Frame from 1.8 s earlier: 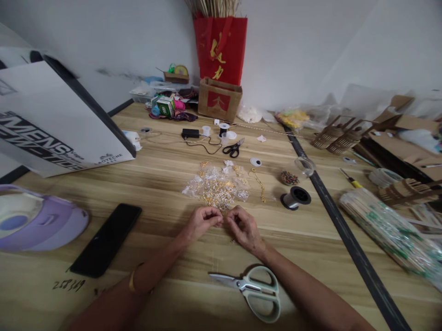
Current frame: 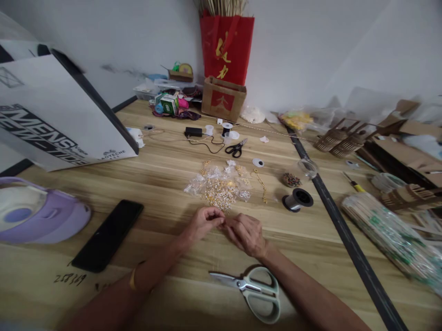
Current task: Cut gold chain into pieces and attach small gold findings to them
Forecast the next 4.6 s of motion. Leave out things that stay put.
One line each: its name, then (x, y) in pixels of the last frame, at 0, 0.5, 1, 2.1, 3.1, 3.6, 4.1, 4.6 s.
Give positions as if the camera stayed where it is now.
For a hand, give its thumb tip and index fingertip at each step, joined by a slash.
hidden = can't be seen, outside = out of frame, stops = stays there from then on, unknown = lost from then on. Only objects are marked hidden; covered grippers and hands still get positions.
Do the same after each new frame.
right hand: (227, 228)/(225, 226) (228, 228)/(225, 226) (228, 227)/(225, 225) (227, 220)/(225, 222) (229, 217)/(229, 221) stops

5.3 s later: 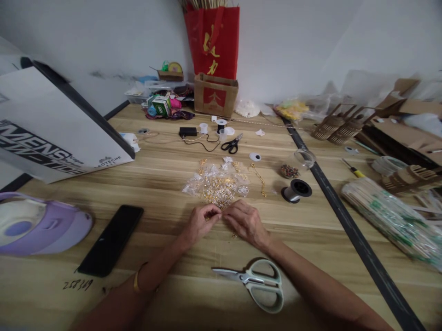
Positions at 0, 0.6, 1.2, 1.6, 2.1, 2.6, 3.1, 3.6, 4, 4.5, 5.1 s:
short gold chain piece: (222, 214) (224, 215) (236, 204) (236, 203) (233, 206) (232, 207) (230, 205) (226, 209) stops
left hand: (220, 216)/(222, 218) (220, 216)/(223, 218) (231, 243)/(230, 246) (231, 241)/(228, 244) (228, 223)/(226, 224) (230, 211)/(224, 207) (224, 206)/(220, 207) (222, 207)/(219, 208) (225, 210)/(221, 209) (226, 211)/(224, 211) (227, 213)/(225, 213)
right hand: (227, 218)/(222, 217) (228, 215)/(226, 217) (238, 205)/(236, 207) (238, 204)/(236, 207) (236, 204)/(236, 207) (236, 204)/(236, 208) (234, 205)/(234, 209) (232, 209)/(232, 214) (230, 212)/(229, 216) stops

